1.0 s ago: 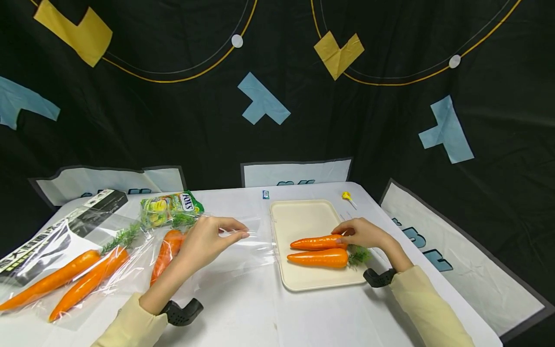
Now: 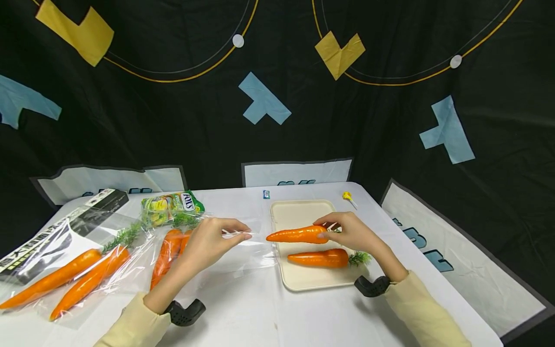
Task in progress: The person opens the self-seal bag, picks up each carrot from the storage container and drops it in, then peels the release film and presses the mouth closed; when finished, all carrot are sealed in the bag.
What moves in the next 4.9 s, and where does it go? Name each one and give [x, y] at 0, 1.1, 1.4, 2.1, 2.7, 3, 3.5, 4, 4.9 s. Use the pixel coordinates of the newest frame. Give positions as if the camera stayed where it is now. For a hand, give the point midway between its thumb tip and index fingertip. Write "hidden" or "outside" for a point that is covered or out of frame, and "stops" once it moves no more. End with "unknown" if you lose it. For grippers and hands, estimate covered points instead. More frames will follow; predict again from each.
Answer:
orange carrot with green top: [302, 234] [249, 259] [246, 262] [248, 262] [241, 260] [237, 260] stops
right hand: [310, 230] [255, 251] [253, 255] [275, 258] [267, 254] [260, 253] [271, 247] [309, 245] [329, 254]

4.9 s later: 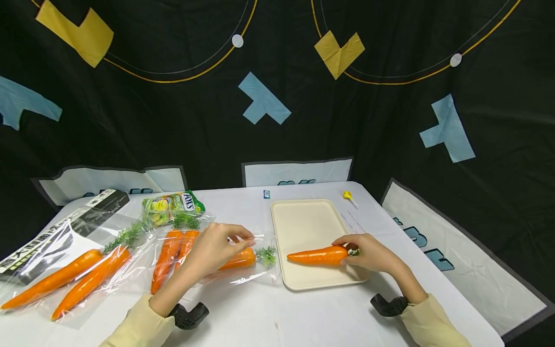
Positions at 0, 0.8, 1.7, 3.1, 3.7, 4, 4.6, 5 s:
orange carrot with green top: [323, 255] [295, 252] [250, 267] [250, 274] [242, 274] [235, 274] [226, 275] [228, 276]
right hand: [330, 253] [306, 247] [265, 258] [287, 267] [278, 262] [269, 264] [269, 253] [281, 244]

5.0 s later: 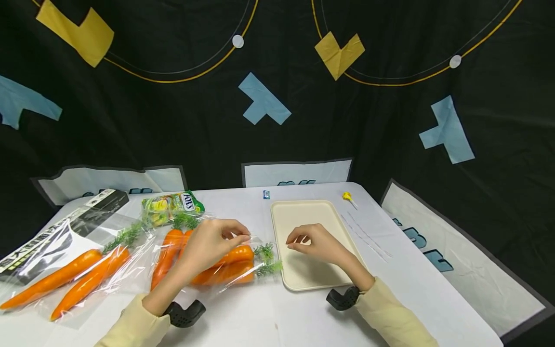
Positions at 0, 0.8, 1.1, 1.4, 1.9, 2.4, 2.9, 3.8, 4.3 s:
orange carrot with green top: [230, 258] [232, 257] [237, 254] [245, 252] [248, 257] [241, 262] [234, 264] [234, 271] [235, 271]
orange carrot with green top: [230, 275] [236, 273] [242, 269] [250, 267] [252, 271] [256, 269] [257, 266] [260, 272] [261, 274]
clear self-seal bag: [234, 263] [235, 264] [239, 261] [244, 258] [245, 261] [247, 262] [246, 261] [252, 261] [254, 257]
left hand: [243, 237] [238, 222] [241, 218] [245, 217] [246, 221] [253, 229] [245, 211] [259, 218] [249, 211]
right hand: [281, 245] [284, 232] [287, 227] [283, 218] [279, 218] [272, 209] [268, 203] [268, 200] [272, 200]

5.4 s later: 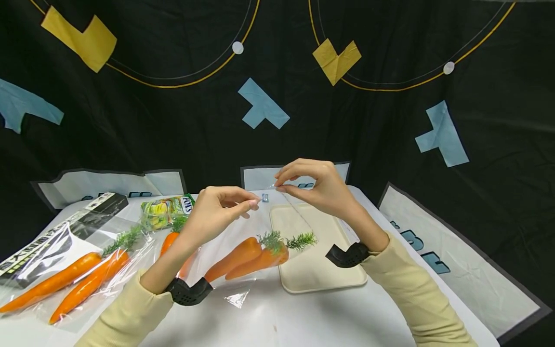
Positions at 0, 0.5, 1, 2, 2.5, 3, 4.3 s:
orange carrot with green top: [236, 257] [234, 256] [230, 255] [222, 253] [218, 252] [215, 251] [213, 250]
orange carrot with green top: [261, 261] [261, 259] [256, 259] [250, 255] [247, 254] [243, 251] [240, 247]
clear self-seal bag: [253, 245] [252, 242] [249, 240] [242, 236] [238, 232] [235, 230] [228, 230]
thin release film strip: [295, 207] [294, 204] [288, 204] [293, 200] [300, 201] [307, 203] [324, 214]
left hand: [251, 203] [245, 201] [239, 202] [224, 198] [218, 194] [212, 192] [202, 190]
right hand: [272, 187] [279, 184] [286, 189] [317, 196] [328, 198] [338, 200] [359, 211]

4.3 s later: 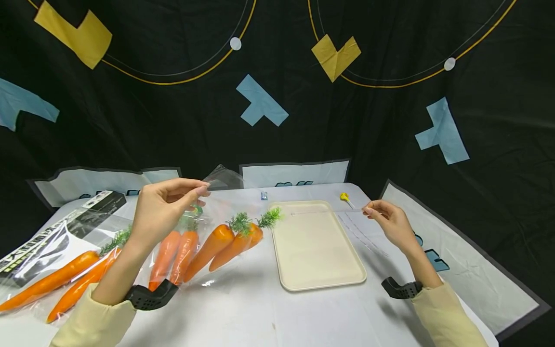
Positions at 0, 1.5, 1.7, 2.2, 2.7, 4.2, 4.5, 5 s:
orange carrot with green top: [211, 249] [201, 250] [202, 250] [203, 250] [202, 250] [226, 242] [227, 244] [236, 237]
orange carrot with green top: [238, 246] [227, 253] [227, 252] [228, 252] [228, 250] [250, 240] [250, 240] [258, 237]
clear self-seal bag: [226, 228] [219, 234] [220, 234] [221, 235] [221, 234] [242, 222] stops
thin release film strip: [323, 212] [367, 210] [372, 213] [365, 228] [363, 233] [362, 236] [362, 236] hidden
left hand: [199, 188] [201, 191] [201, 192] [203, 192] [204, 193] [227, 179] [226, 180] [205, 184]
right hand: [359, 209] [380, 216] [384, 217] [377, 227] [370, 236] [285, 216] [283, 211] [288, 200]

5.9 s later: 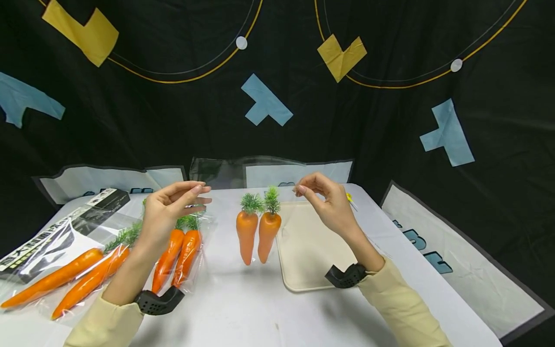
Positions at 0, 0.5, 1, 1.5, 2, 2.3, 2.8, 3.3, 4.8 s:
orange carrot with green top: [246, 233] [245, 242] [245, 249] [242, 249] stops
orange carrot with green top: [268, 233] [268, 241] [267, 246] [267, 246] [263, 246] [264, 246] [267, 248] [267, 247] [261, 250]
clear self-seal bag: [250, 218] [248, 229] [247, 237] [246, 241] stops
left hand: [196, 187] [194, 198] [193, 207] [189, 207] [188, 204] [192, 204] [196, 207] [194, 208] [208, 200]
right hand: [292, 189] [291, 191] [290, 202] [291, 206] [286, 203] [285, 206] [287, 210] [287, 208] [272, 201]

